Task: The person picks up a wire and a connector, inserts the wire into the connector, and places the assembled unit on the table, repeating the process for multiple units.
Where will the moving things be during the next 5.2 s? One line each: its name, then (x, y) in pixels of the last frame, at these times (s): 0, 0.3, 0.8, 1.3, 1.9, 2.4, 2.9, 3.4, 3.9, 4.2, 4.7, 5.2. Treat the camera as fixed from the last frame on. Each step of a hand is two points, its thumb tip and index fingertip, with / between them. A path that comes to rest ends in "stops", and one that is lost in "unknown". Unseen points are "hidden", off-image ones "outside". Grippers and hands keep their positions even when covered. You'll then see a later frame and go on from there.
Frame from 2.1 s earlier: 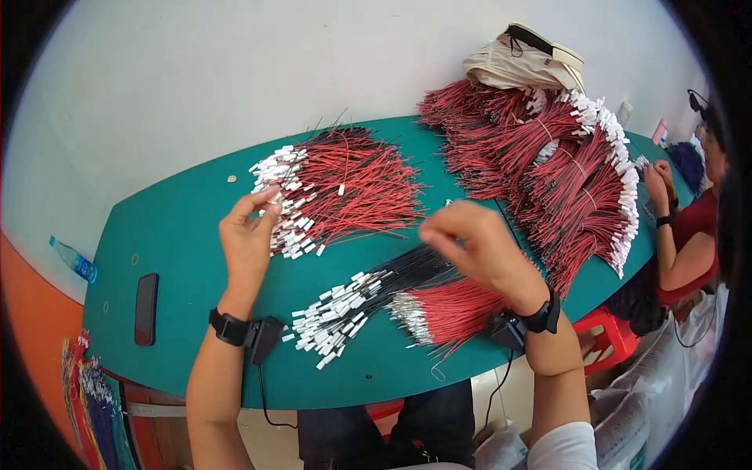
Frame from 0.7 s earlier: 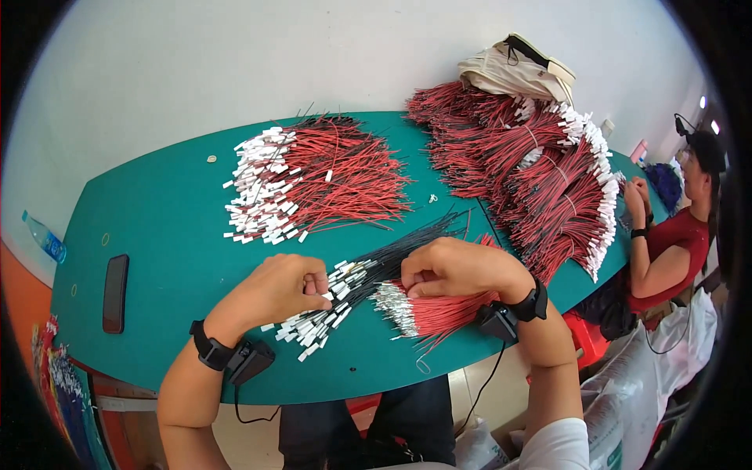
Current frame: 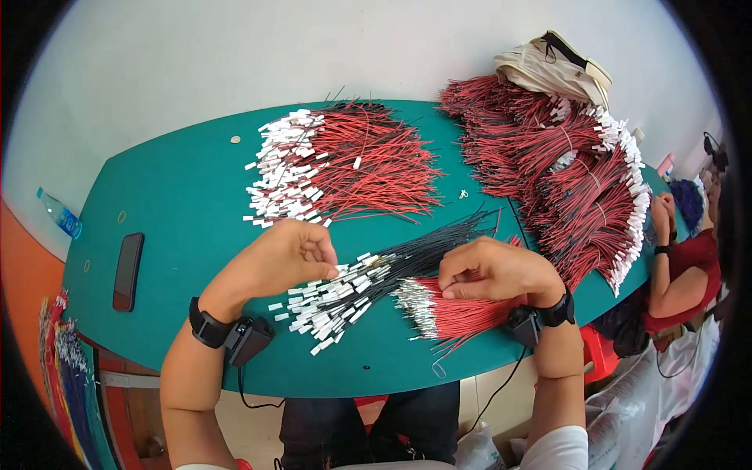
white connector with black wire: (341, 269) (252, 252) (300, 246) (349, 240) (354, 243) (367, 248) (377, 249) (382, 243) (396, 243) (421, 241) (375, 180) hidden
red wire with metal terminal: (452, 293) (393, 299) (345, 243) (383, 238) (386, 245) (390, 248) (395, 249) (397, 244) (407, 244) (436, 243) (438, 177) hidden
left hand: (335, 275)/(331, 268) (254, 261)/(251, 249) (294, 242)/(306, 246) (345, 238)/(352, 241) (349, 239)/(358, 243) (362, 245)/(370, 248) (371, 247)/(377, 246) (376, 242)/(380, 242) (391, 240)/(395, 242) (414, 239)/(418, 239) (371, 184)/(375, 184) (355, 167)/(354, 161)
right hand: (448, 300)/(450, 290) (391, 308)/(400, 306) (347, 248)/(349, 242) (385, 244)/(386, 241) (390, 251)/(391, 247) (392, 252)/(393, 250) (397, 251)/(399, 252) (402, 248)/(399, 246) (409, 246)/(411, 245) (439, 250)/(439, 244) (487, 197)/(487, 185) (502, 253)/(501, 244)

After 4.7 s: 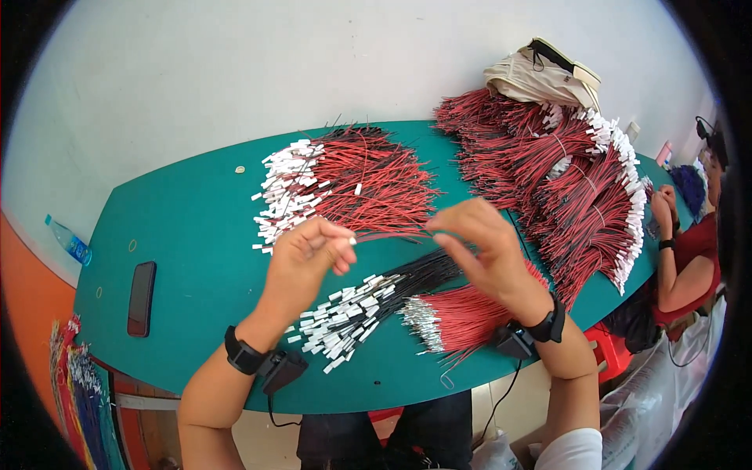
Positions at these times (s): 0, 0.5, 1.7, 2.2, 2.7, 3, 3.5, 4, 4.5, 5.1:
white connector with black wire: hidden hidden hidden (351, 282) (352, 286) (357, 293) (348, 299) (372, 302) (372, 298) (396, 283)
red wire with metal terminal: hidden hidden hidden (409, 283) (413, 291) (416, 292) (414, 301) (424, 292) (449, 275) (444, 283)
left hand: (352, 243)/(356, 241) (345, 218)/(345, 212) (372, 272)/(369, 267) (349, 286)/(345, 280) (348, 287)/(343, 284) (354, 297)/(352, 290) (346, 304)/(346, 299) (370, 309)/(378, 301) (370, 299)/(381, 298) (397, 288)/(398, 281)
right hand: (438, 246)/(436, 238) (469, 279)/(468, 271) (439, 275)/(440, 271) (412, 285)/(410, 282) (412, 294)/(415, 291) (414, 296)/(419, 294) (413, 304)/(419, 302) (423, 298)/(426, 291) (452, 279)/(455, 273) (446, 290)/(447, 283)

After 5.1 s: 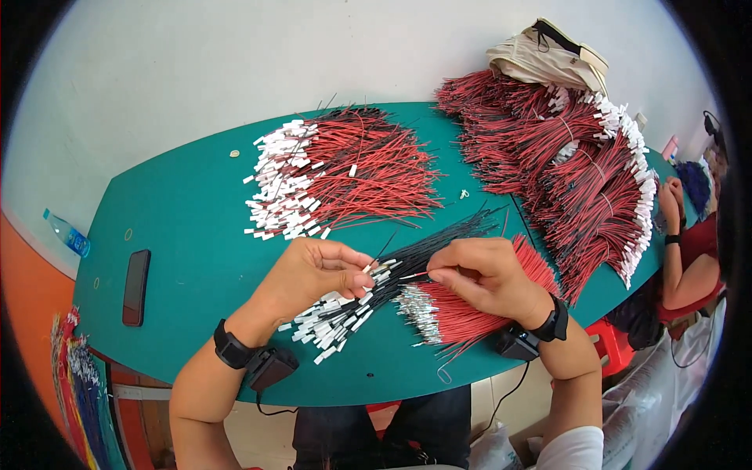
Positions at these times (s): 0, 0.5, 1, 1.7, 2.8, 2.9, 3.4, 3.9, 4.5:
white connector with black wire: (367, 270) (385, 264) (386, 262) (391, 263) (388, 263) (387, 262) (396, 267) (378, 231) hidden
red wire with metal terminal: (432, 273) (429, 263) (424, 260) hidden (411, 263) (410, 262) (408, 267) (425, 233) hidden
left hand: (366, 277)/(371, 267) (386, 273)/(386, 261) (384, 271)/(387, 259) (389, 270)/(393, 259) (383, 270)/(391, 257) (382, 270)/(390, 256) (392, 274)/(398, 263) (373, 240)/(375, 228) (354, 246)/(353, 236)
right hand: (435, 282)/(436, 273) (430, 267)/(431, 263) (426, 263)/(427, 262) unknown

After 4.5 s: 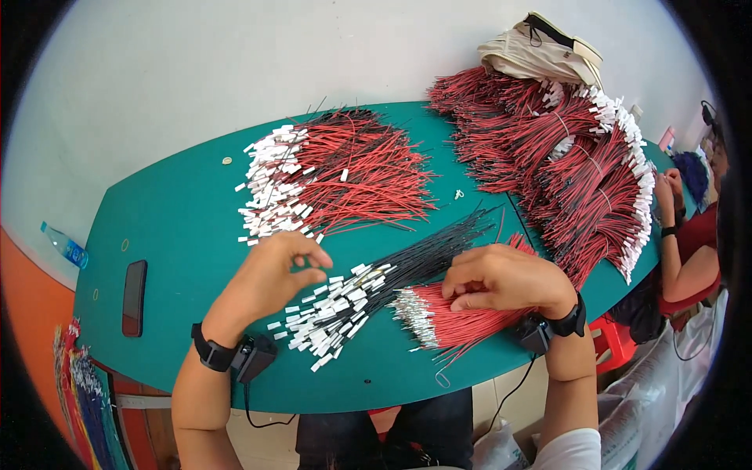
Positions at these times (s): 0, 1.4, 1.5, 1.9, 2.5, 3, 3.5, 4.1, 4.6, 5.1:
white connector with black wire: hidden (365, 284) (366, 285) (362, 289) (359, 293) (351, 298) (350, 299) (369, 303) (322, 244) hidden
red wire with metal terminal: hidden (414, 281) (413, 282) (403, 288) (396, 293) (383, 297) (376, 300) (384, 303) (383, 236) (368, 241)
left hand: (320, 272)/(320, 261) (365, 292)/(367, 277) (365, 293)/(366, 280) (359, 296)/(363, 284) (356, 301)/(360, 290) (349, 305)/(351, 295) (344, 304)/(346, 296) (363, 307)/(366, 297) (325, 259)/(329, 250) (303, 278)/(305, 260)
right hand: (456, 301)/(452, 291) (416, 284)/(418, 281) (414, 285)/(416, 282) (404, 292)/(407, 287) (396, 298)/(400, 295) (384, 302)/(387, 300) (376, 305)/(378, 306) (384, 308)/(389, 310) (428, 259)/(422, 247) (447, 325)/(444, 313)

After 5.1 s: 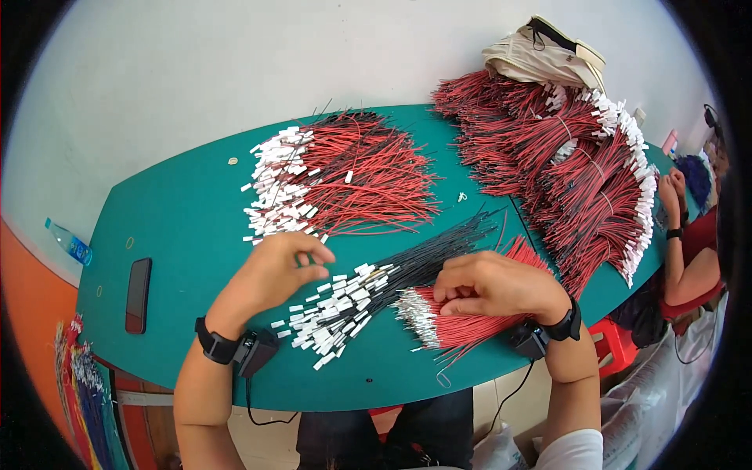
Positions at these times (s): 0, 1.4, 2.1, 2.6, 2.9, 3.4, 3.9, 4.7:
white connector with black wire: hidden (374, 269) (378, 273) (382, 276) (385, 276) (380, 281) stops
left hand: (319, 267)/(321, 250) (371, 275)/(375, 265) unknown
right hand: (448, 310)/(445, 300) (420, 275)/(425, 275) (426, 279)/(429, 277) (424, 280)/(426, 278) (426, 279)/(428, 277) (425, 286)/(428, 286) (423, 290)/(421, 286) (419, 293)/(422, 286)

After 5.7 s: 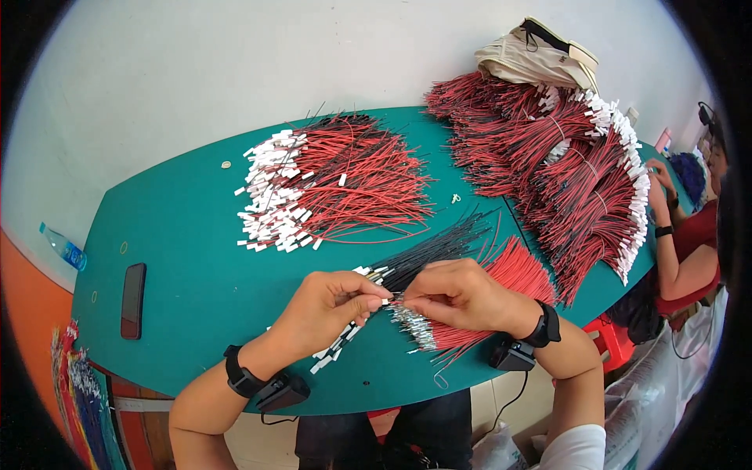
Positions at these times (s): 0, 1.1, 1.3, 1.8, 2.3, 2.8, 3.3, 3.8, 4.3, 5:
white connector with black wire: (384, 302) (309, 179) (361, 142) (388, 138) stops
red wire with metal terminal: (407, 302) (405, 186) hidden hidden hidden hidden hidden hidden hidden hidden
white connector with black wire: hidden hidden hidden (363, 276) (369, 288) (358, 253) (386, 277) (398, 279) (394, 275) (399, 281)
red wire with metal terminal: hidden hidden hidden (477, 285) (480, 283) (468, 270) (444, 284) (441, 278) (427, 272) (424, 277)
left hand: (378, 302)/(389, 297) (327, 191)/(329, 182) (324, 201)/(324, 189) (361, 283)/(362, 271) (368, 292)/(369, 282) (361, 264)/(363, 253) (383, 281)/(391, 271) (395, 276)/(404, 275) (390, 272)/(400, 272) (394, 278)/(402, 276)
right hand: (414, 309)/(414, 303) (517, 221)/(519, 205) (500, 262)/(496, 251) (480, 289)/(482, 281) (486, 288)/(483, 281) (472, 275)/(469, 274) (448, 285)/(447, 282) (445, 284)/(443, 278) (430, 275)/(431, 273) (427, 280)/(426, 278)

